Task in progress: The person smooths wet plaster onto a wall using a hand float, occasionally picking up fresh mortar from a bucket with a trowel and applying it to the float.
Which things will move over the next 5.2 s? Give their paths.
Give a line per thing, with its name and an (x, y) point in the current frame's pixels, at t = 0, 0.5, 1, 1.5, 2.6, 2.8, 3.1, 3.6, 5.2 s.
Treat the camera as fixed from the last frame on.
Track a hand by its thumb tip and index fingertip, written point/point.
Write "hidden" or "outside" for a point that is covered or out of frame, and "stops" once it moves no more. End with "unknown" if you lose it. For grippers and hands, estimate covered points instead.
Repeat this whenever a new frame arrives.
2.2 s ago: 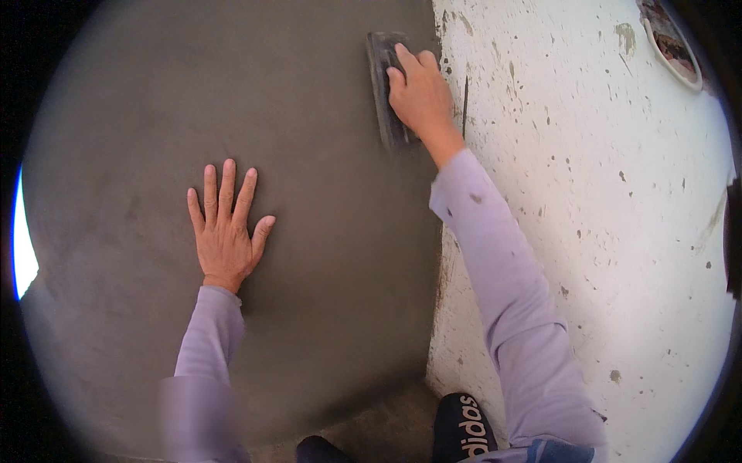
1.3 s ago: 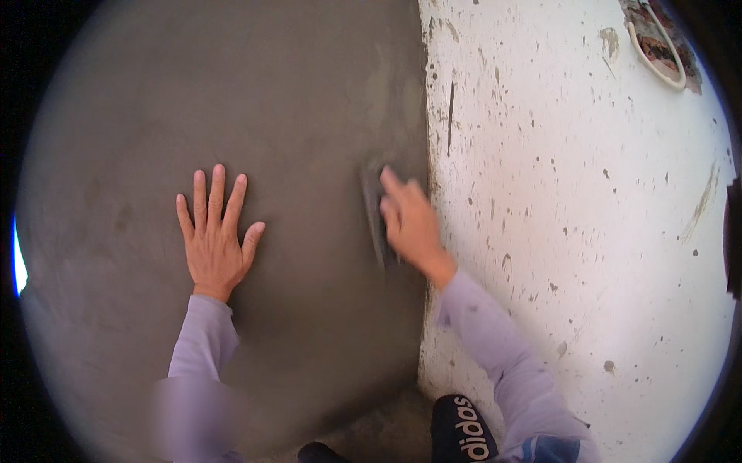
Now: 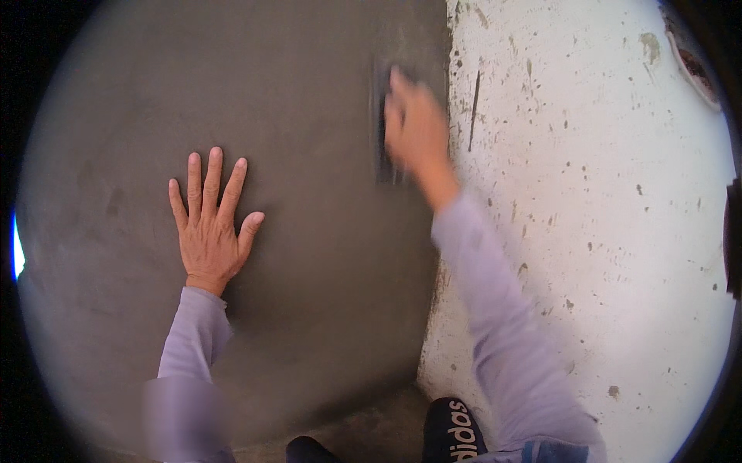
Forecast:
dark rectangular hand float: (393, 123) (382, 152) (372, 186) (403, 125) (417, 307) (405, 240) (413, 128) (377, 154) (361, 310)
right hand: (391, 104)/(398, 75) (380, 137)/(380, 109) (367, 179)/(366, 151) (403, 100)/(414, 78) (415, 304)/(419, 285) (406, 228)/(405, 205) (419, 66)/(420, 53) (377, 104)/(378, 88) (359, 317)/(354, 296)

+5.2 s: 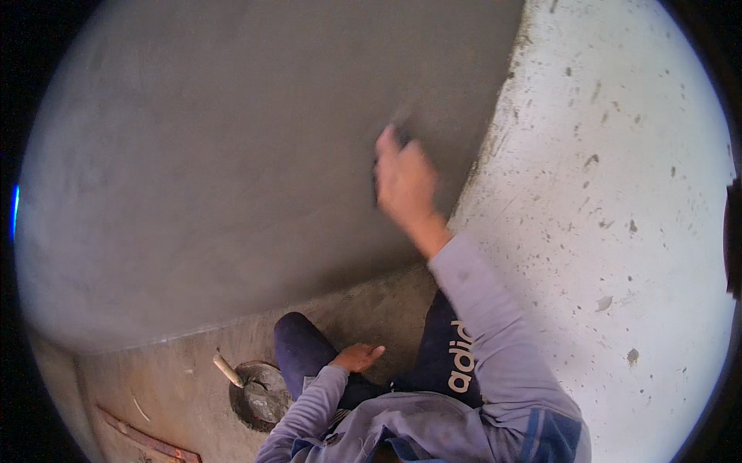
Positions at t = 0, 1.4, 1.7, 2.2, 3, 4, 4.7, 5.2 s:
dark rectangular hand float: (391, 160) (372, 174) (393, 73) (335, 62) outside (173, 160) (138, 163) hidden
left hand: (387, 349)/(380, 351) (383, 347)/(374, 346) (386, 357)/(378, 354) (388, 352)/(381, 347) (397, 354)/(391, 348) (399, 350)/(392, 342) (400, 352)/(398, 345) (401, 350)/(399, 344)
right hand: (387, 168)/(384, 142) (385, 173)/(383, 142) (395, 55)/(407, 18) (340, 55)/(356, 1) unknown

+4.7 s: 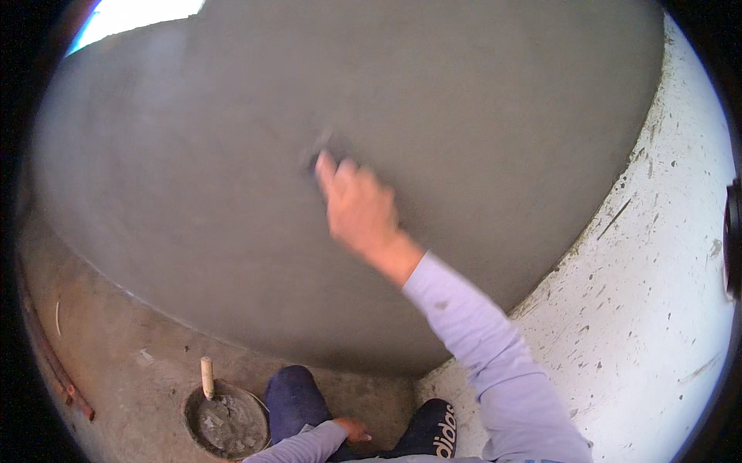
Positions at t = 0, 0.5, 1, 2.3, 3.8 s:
dark rectangular hand float: (330, 170) (577, 59) (522, 160) (332, 225) (394, 106)
left hand: (371, 440)/(366, 435) (369, 440)/(363, 435) (359, 438)/(352, 433) (367, 438)/(360, 431) (359, 437)/(349, 434)
right hand: (336, 192)/(330, 158) (580, 36)/(588, 29) (519, 180)/(532, 160) (332, 237)/(316, 219) (400, 129)/(400, 110)

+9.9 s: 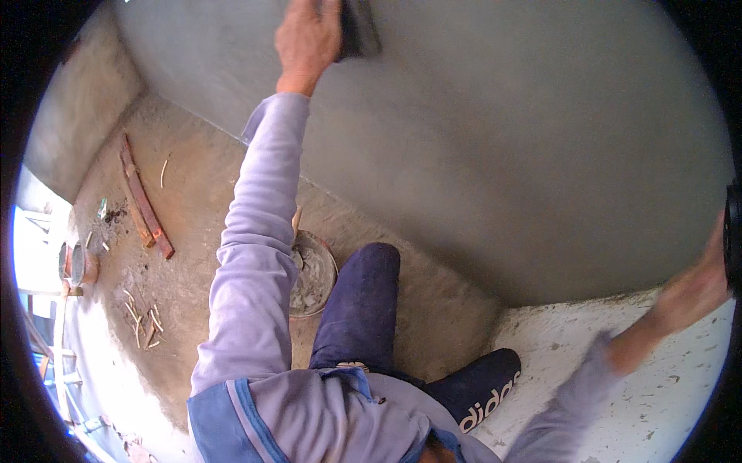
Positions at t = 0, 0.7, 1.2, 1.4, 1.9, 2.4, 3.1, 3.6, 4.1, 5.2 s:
dark rectangular hand float: (351, 23) (342, 4) (503, 315) (460, 302) (689, 270) (543, 305) (549, 298) (642, 265) (674, 273) (678, 264)
left hand: (331, 2)/outside outside (496, 323)/(509, 293) (455, 296)/(468, 281) (632, 160)/(661, 120) unknown

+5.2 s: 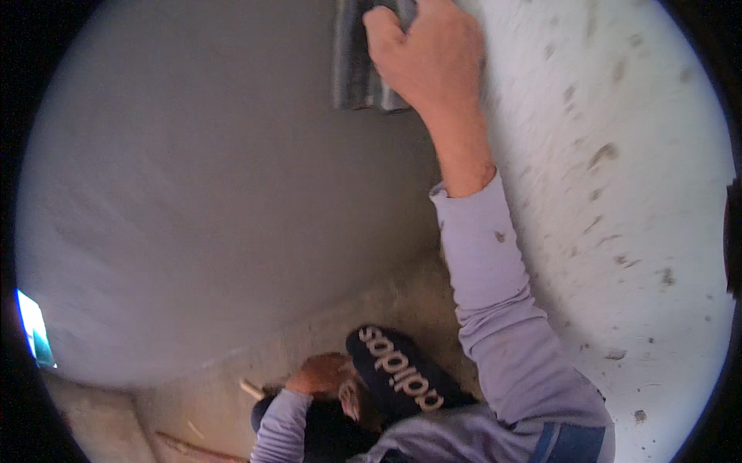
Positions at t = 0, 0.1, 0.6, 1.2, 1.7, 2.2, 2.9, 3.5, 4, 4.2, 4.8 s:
dark rectangular hand float: (373, 49) (394, 97) (417, 246) (297, 288) (285, 252) (406, 201) (405, 220) (415, 267) (407, 255) (381, 247) (420, 265)
left hand: (353, 377)/(348, 365) (348, 382)/(347, 369) (350, 402)/(342, 388) (362, 407)/(355, 389) (364, 417)/(356, 398) (357, 424)/(348, 403) (356, 421)/(347, 401) (354, 424)/(347, 402) (358, 429)/(351, 406) (355, 427)/(351, 405) (350, 419)/(344, 398)
right hand: (394, 20)/outside (407, 90)/(430, 38) (418, 248)/(433, 221) (304, 305)/(302, 283) (293, 282)/(294, 258) (396, 213)/(424, 196) (389, 236)/(410, 224) (418, 272)/(428, 265) (410, 259)/(420, 253) (384, 257)/(400, 245) (434, 257)/(426, 253)

